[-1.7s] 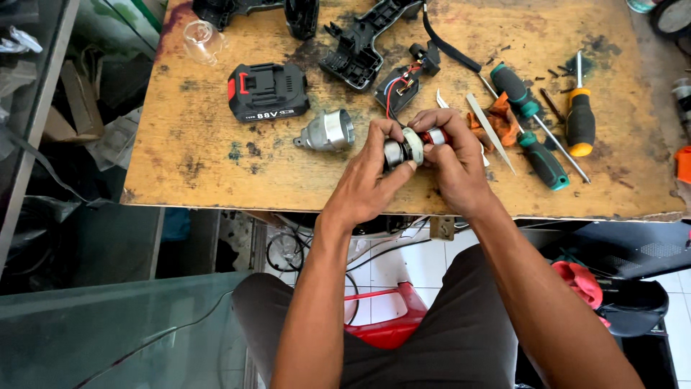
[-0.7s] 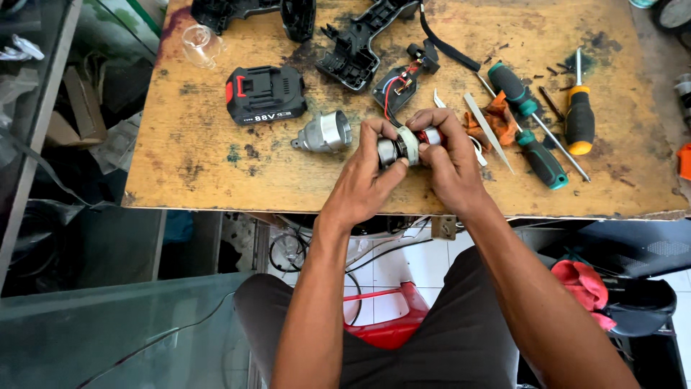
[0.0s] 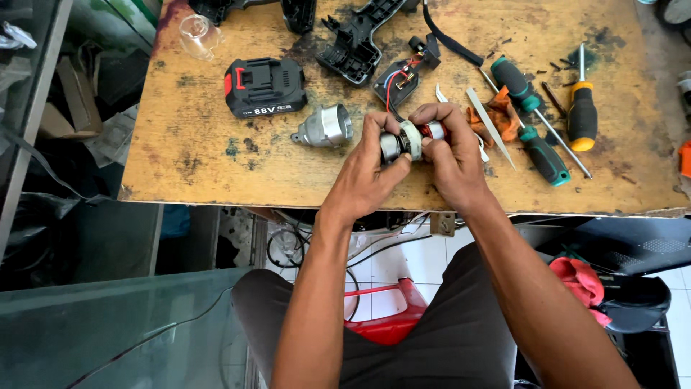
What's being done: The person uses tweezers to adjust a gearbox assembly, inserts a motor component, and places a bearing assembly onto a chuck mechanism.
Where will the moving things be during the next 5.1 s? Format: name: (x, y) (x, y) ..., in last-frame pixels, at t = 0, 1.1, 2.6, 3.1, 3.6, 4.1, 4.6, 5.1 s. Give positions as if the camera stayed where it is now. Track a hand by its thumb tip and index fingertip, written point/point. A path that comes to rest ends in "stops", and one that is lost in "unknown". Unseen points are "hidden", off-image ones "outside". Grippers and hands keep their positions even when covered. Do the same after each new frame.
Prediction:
red motor with pale round gear housing: (421, 136) (411, 141) (411, 138) (398, 139) (407, 142) (409, 152) stops
steel hammer and spring gear assembly: (392, 146) (391, 146) (362, 143) (357, 142) (370, 147) (381, 150) (378, 149) (370, 145)
thin pale metal ring: (482, 149) (482, 149) (482, 149) (482, 149) (482, 149) (482, 149) (482, 149) (462, 147)
left hand: (406, 158)/(395, 131) (403, 160)/(392, 131) (357, 130)/(364, 119) (353, 129)/(363, 119) (369, 131)/(382, 122) (387, 137)/(404, 124) (379, 135)/(399, 121) (368, 128)/(382, 122)
right hand: (426, 139)/(419, 121) (427, 140)/(418, 121) (382, 154)/(398, 115) (383, 156)/(412, 122) (399, 158)/(420, 113) (415, 170)/(439, 113) (483, 167)/(452, 134) (465, 163)/(458, 122)

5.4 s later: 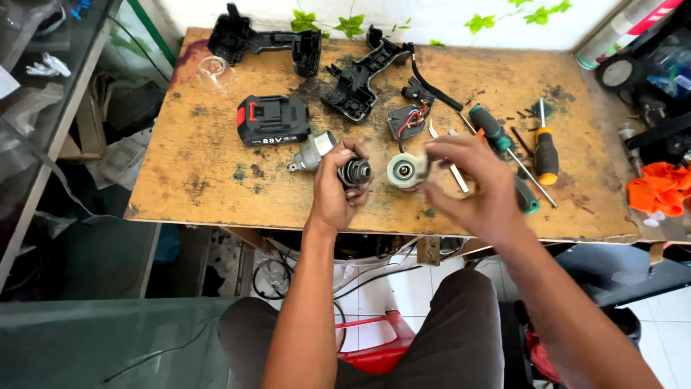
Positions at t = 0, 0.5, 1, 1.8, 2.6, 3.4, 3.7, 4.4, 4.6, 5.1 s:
steel hammer and spring gear assembly: (355, 172) (354, 177) (354, 175) (367, 184) (354, 178) (335, 192) (352, 198) (395, 159) (407, 149) (354, 177)
silver cone housing with square anvil: (312, 152) (312, 152) (312, 152) (312, 152) (312, 152) (312, 152) (312, 152) (321, 154) (324, 151) (341, 182)
thin pale metal ring: (424, 169) (354, 174) (346, 176) (356, 184) (346, 179) (329, 194) hidden hidden hidden hidden
left hand: (351, 152)/(364, 153) (347, 152)/(363, 152) (337, 149)/(365, 154) (365, 158)/(377, 162) (341, 152)/(355, 152) (299, 161)/(341, 162) (299, 165)/(362, 151) (335, 179)/(313, 124) (338, 171)/(321, 129) (372, 196)/(346, 154)
right hand: (422, 185)/(428, 147) (359, 189)/(350, 164) (356, 192)/(352, 154) (367, 198)/(368, 167) (351, 200)/(351, 152) (333, 221)/(318, 167) (356, 220)/(332, 186) (392, 186)/(380, 144) (396, 175)/(384, 132) (362, 195)/(339, 161)

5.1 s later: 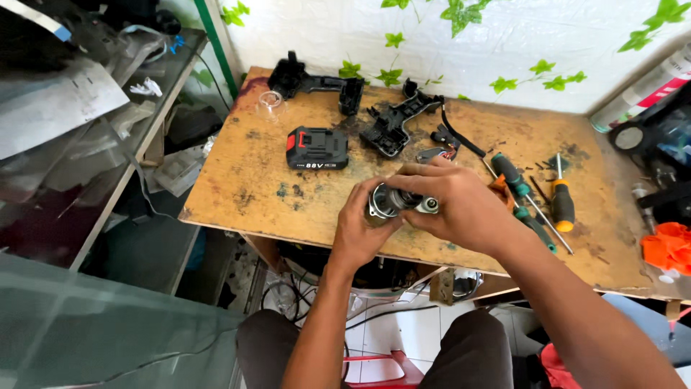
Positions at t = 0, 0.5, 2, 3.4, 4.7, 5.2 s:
steel hammer and spring gear assembly: (397, 199) (387, 204) (379, 189) (377, 202) stops
thin pale metal ring: hidden hidden (375, 187) (373, 202) stops
left hand: (406, 219)/(387, 181) (407, 217)/(388, 175) (412, 218)/(389, 169) (393, 214)/(378, 186) (387, 222)/(379, 187) (393, 216)/(381, 185)
right hand: (402, 215)/(386, 184) (394, 221)/(377, 194) (388, 191)/(380, 179) (380, 213)/(376, 188) (388, 216)/(388, 216) (392, 214)/(386, 209)

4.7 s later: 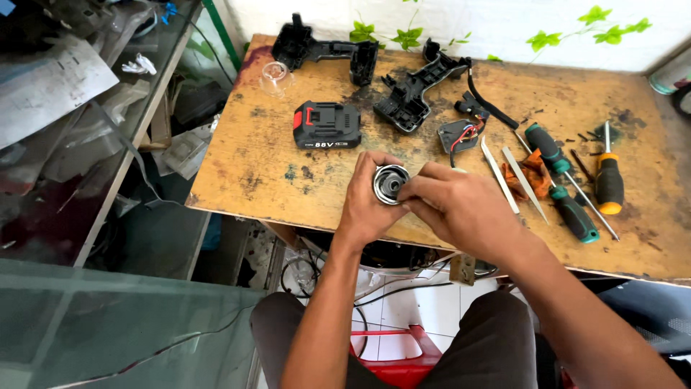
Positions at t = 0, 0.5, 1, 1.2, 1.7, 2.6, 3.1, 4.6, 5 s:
left hand: (406, 206)/(396, 168) (412, 200)/(399, 166) (414, 197)/(401, 167) (402, 203)/(396, 164) (417, 201)/(397, 165) (411, 191)/(390, 164) (416, 192)/(389, 165) (409, 197)/(391, 166) (409, 195)/(391, 163)
right hand: (406, 201)/(406, 201) (410, 199)/(403, 194) (416, 192)/(413, 188) (400, 208)/(394, 206) (417, 200)/(410, 196) (404, 178)/(403, 172) (439, 182)/(432, 158) (390, 203)/(385, 162) (389, 204)/(383, 168)

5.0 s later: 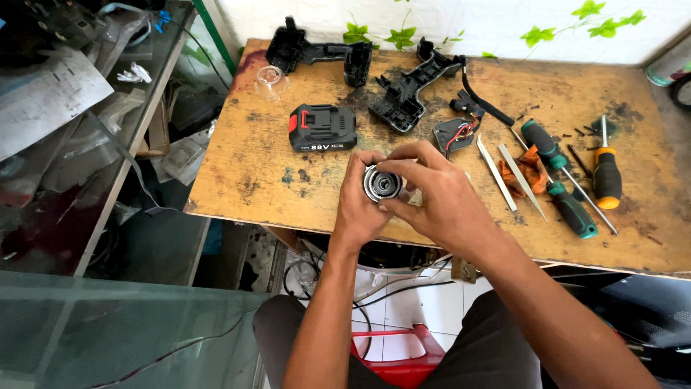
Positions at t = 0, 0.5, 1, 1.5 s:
right hand: (385, 205)/(377, 168) (399, 201)/(395, 172) (402, 199)/(396, 191) (391, 202)/(394, 199)

